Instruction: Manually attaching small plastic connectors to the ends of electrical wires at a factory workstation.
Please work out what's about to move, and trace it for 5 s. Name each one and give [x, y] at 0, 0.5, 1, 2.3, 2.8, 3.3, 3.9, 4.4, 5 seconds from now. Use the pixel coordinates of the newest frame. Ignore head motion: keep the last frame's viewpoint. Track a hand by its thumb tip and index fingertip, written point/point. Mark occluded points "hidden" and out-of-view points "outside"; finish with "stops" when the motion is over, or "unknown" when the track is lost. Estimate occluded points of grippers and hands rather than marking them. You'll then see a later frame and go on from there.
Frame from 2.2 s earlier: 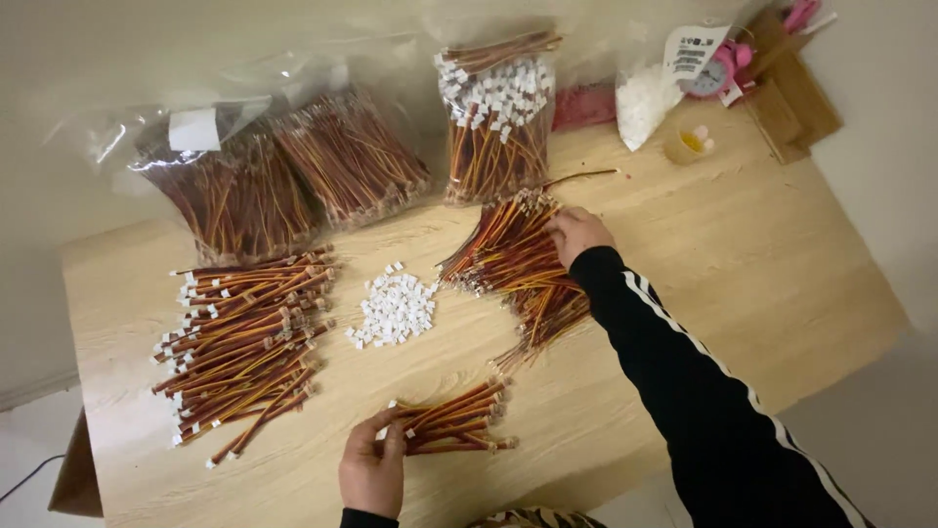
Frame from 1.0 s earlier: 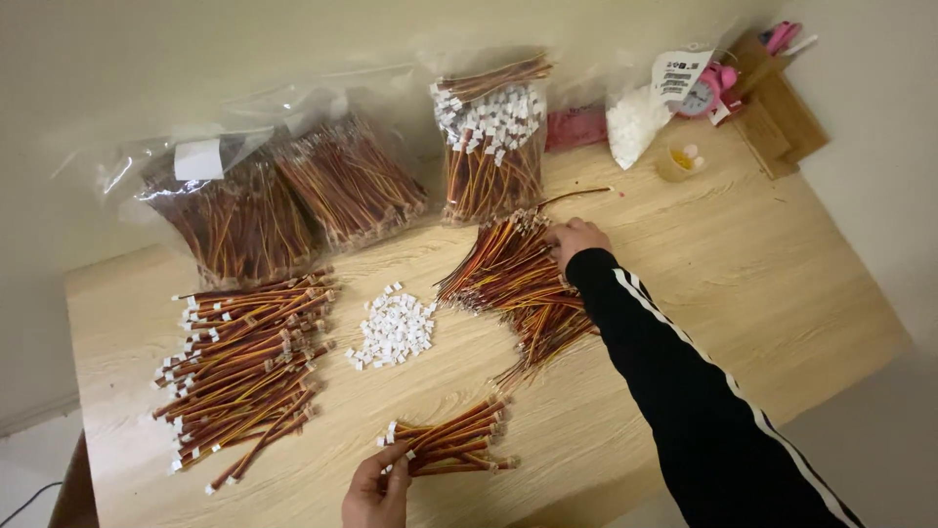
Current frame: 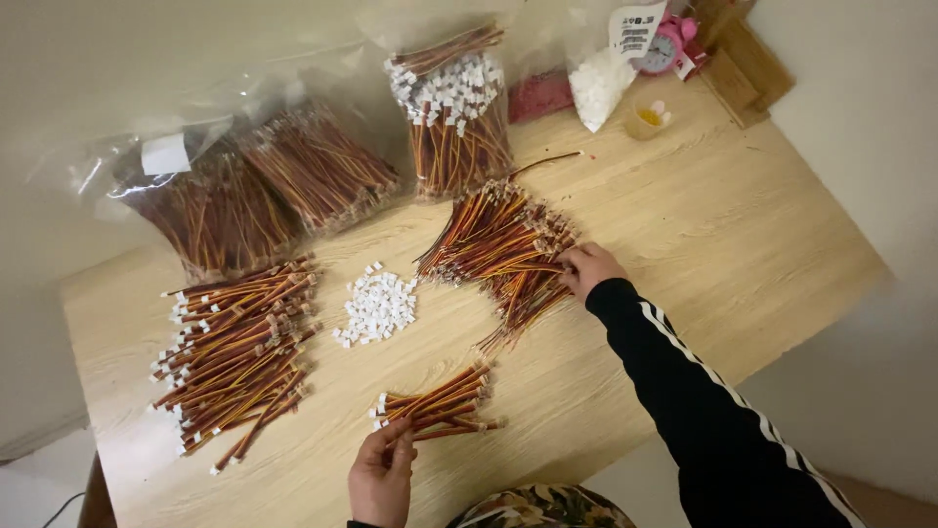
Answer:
red, orange and brown wire: hidden [553, 236] [478, 342] [443, 409] [441, 418] [441, 423] [467, 395] [420, 436] [421, 433]
left hand: [407, 436]/[406, 424] [399, 448]/[399, 434] [463, 445]/[456, 416] [400, 440]/[410, 449] [423, 460]/[405, 395] [436, 429]/[439, 432] [398, 457]/[407, 460] [413, 455]/[416, 469] [414, 442]/[415, 440]
right hand: [561, 276]/[561, 262] [586, 233]/[587, 235] [507, 323]/[531, 359] [463, 385]/[474, 393] [455, 397]/[471, 406] [439, 423]/[457, 429] [529, 333]/[536, 345] [420, 431]/[426, 419] [426, 432]/[438, 425]

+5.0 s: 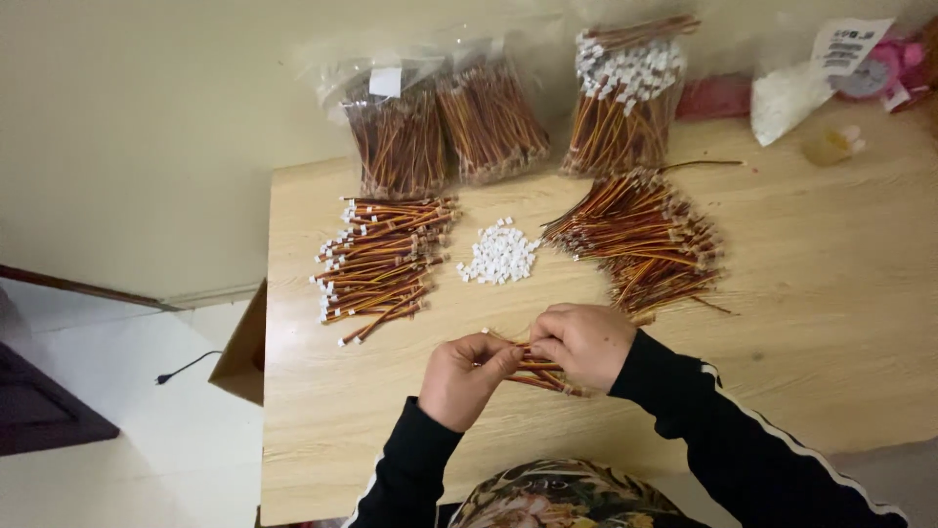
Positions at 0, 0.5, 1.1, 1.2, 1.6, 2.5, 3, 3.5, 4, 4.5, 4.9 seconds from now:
red, orange and brown wire: [528, 346] [529, 325] [526, 286] [526, 285] [527, 300] [525, 348] [520, 344] [521, 344] [520, 345] [521, 343] [519, 337]
small white plastic connector: hidden hidden hidden hidden [484, 300] [506, 345] stops
left hand: [521, 350]/[520, 351] [497, 322]/[490, 314] [472, 289]/[468, 287] [470, 289]/[468, 288] [481, 298]/[482, 291] [493, 345]/[504, 332] [491, 343]/[504, 330] [495, 349]/[505, 334] [495, 345]/[500, 331] [495, 346]/[502, 336] [496, 340]/[501, 327]
right hand: [533, 346]/[543, 347] [532, 327]/[537, 330] [531, 286]/[535, 293] [530, 284]/[534, 292] [533, 303]/[537, 304] [532, 345]/[547, 355] [529, 342]/[542, 352] [528, 339]/[542, 348] [529, 339]/[544, 348] [526, 337]/[543, 348] [526, 334]/[541, 339]

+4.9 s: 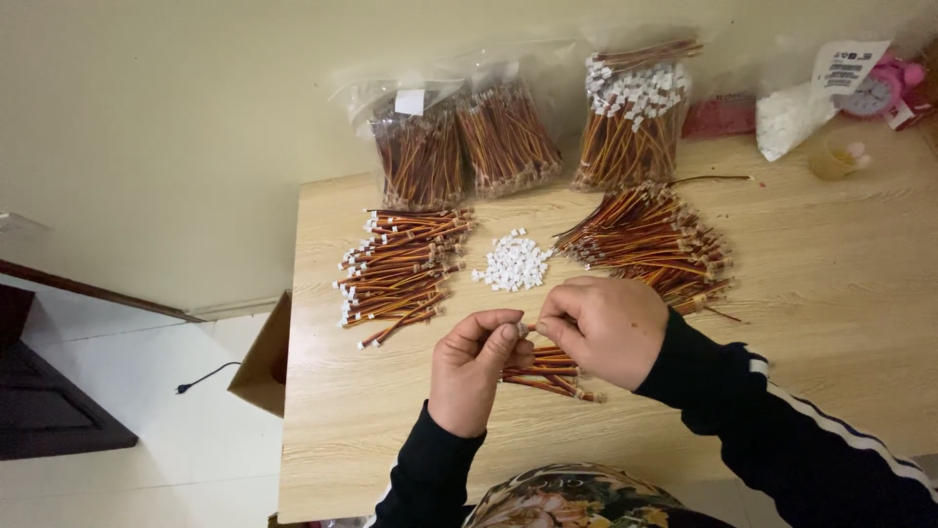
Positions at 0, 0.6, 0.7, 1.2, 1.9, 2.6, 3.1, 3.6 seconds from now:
left hand: [512, 330]/[516, 319] [514, 331]/[517, 322] [515, 333]/[517, 322] [515, 329]/[519, 319] [509, 328]/[516, 318] [492, 350]/[497, 350] [490, 349]/[489, 343] [487, 345]/[488, 335]
right hand: [540, 323]/[554, 329] [537, 325]/[549, 333] [538, 327]/[551, 335] [536, 331]/[547, 332] [526, 321]/[540, 329] [650, 278]/[643, 272] [699, 275]/[699, 272] [724, 252]/[726, 248]

